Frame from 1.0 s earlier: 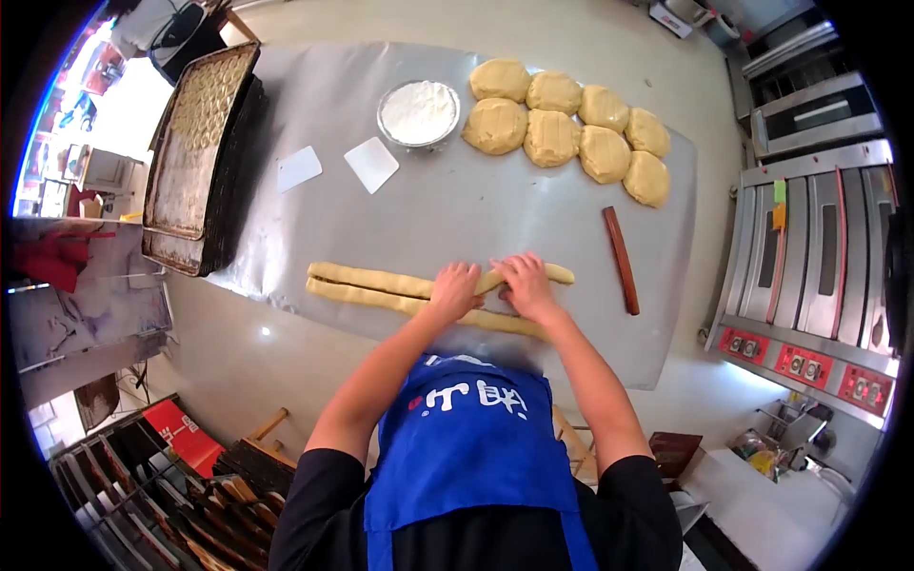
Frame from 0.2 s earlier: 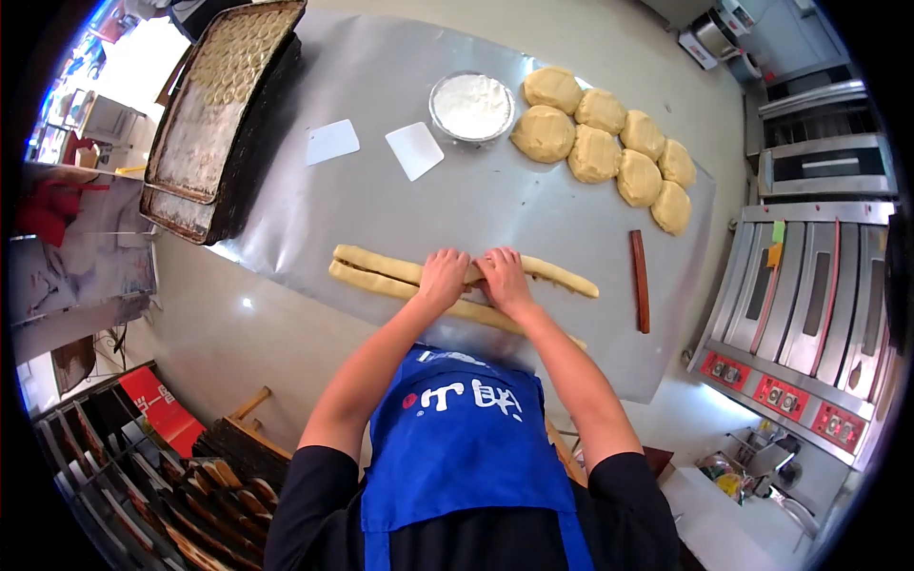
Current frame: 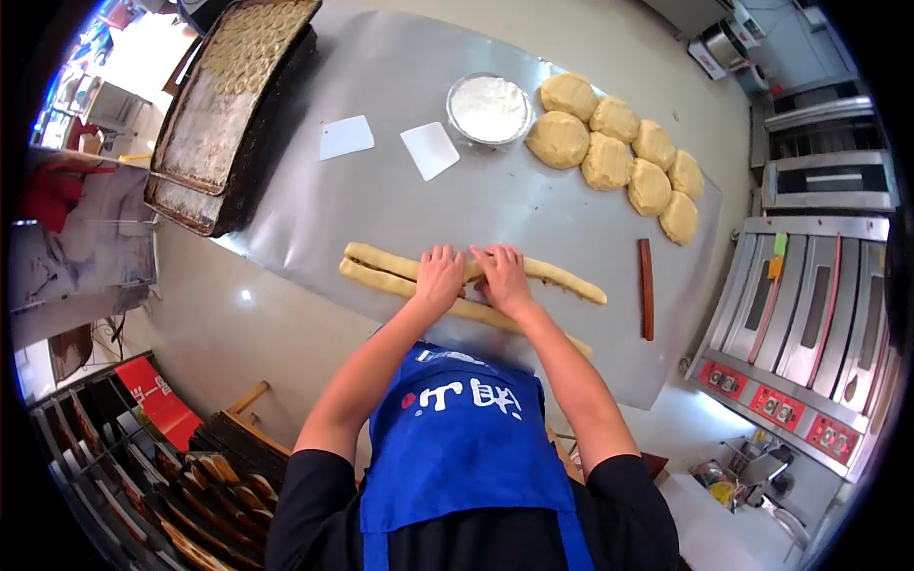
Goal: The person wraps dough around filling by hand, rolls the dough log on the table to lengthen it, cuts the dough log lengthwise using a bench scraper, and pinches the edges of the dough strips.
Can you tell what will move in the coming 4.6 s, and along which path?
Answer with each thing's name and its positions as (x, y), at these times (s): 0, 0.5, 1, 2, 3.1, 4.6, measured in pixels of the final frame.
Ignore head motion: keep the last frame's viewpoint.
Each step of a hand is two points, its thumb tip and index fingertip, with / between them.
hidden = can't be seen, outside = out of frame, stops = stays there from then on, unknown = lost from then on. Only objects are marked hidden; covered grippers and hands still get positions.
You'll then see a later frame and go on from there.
long filled dough strip: (473, 268) (470, 257) (470, 252) (485, 257) stops
left hand: (461, 288)/(460, 261) (443, 270)/(437, 244) (400, 266)/(392, 242) (403, 223)/(400, 201) (542, 352)/(547, 321) (587, 353)/(593, 342)
right hand: (484, 276)/(478, 258) (463, 261)/(449, 239) (426, 243)/(422, 232) (465, 244)/(473, 218) (568, 346)/(590, 321) (589, 352)/(594, 344)

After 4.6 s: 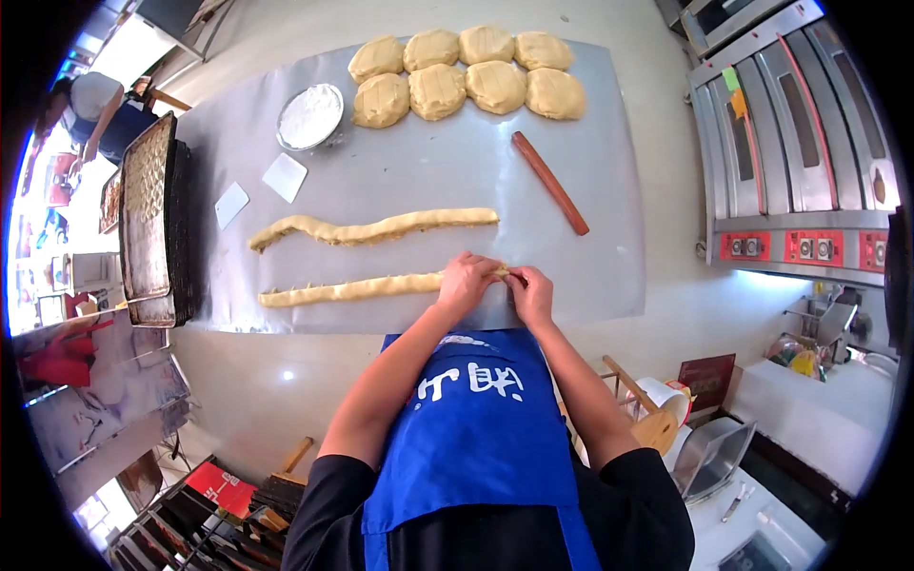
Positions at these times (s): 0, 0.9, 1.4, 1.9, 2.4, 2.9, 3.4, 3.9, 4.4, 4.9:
left hand: (498, 279)/(500, 265) (477, 282)/(474, 270) (468, 286)/(461, 272) (453, 300)/(448, 276) (441, 304)/(433, 284) (431, 308)/(425, 292) (417, 311)/(414, 287) (407, 308)/(401, 289) (390, 305)/(392, 290) (397, 297)/(395, 290)
right hand: (508, 277)/(511, 267) (491, 278)/(490, 262) (476, 283)/(474, 271) (465, 285)/(464, 273) (451, 294)/(447, 282) (440, 297)/(436, 286) (427, 301)/(424, 290) (411, 303)/(407, 284) (402, 304)/(405, 294) (400, 306)/(403, 286)

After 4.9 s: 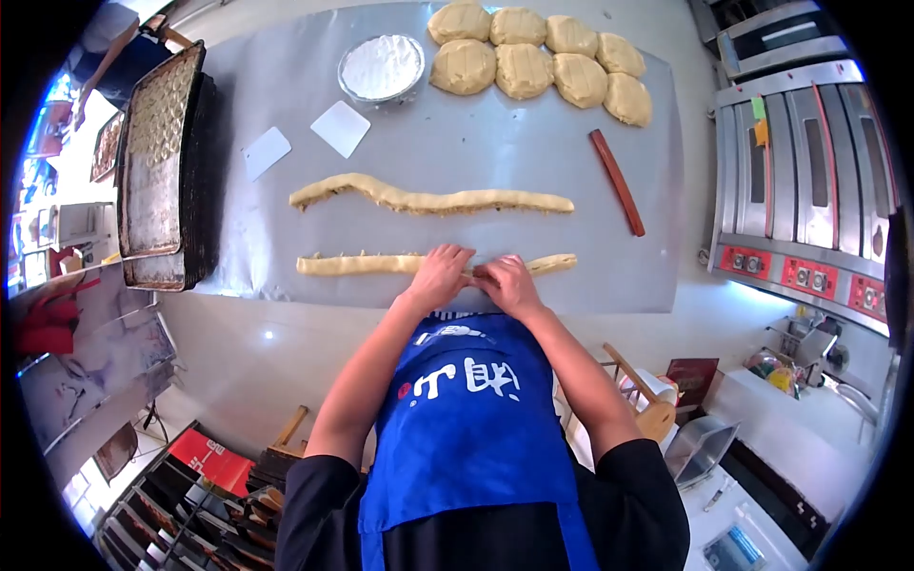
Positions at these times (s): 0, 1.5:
left hand: (472, 276)/(469, 267) (510, 279)/(507, 271)
right hand: (476, 285)/(481, 265) (552, 261)/(548, 251)

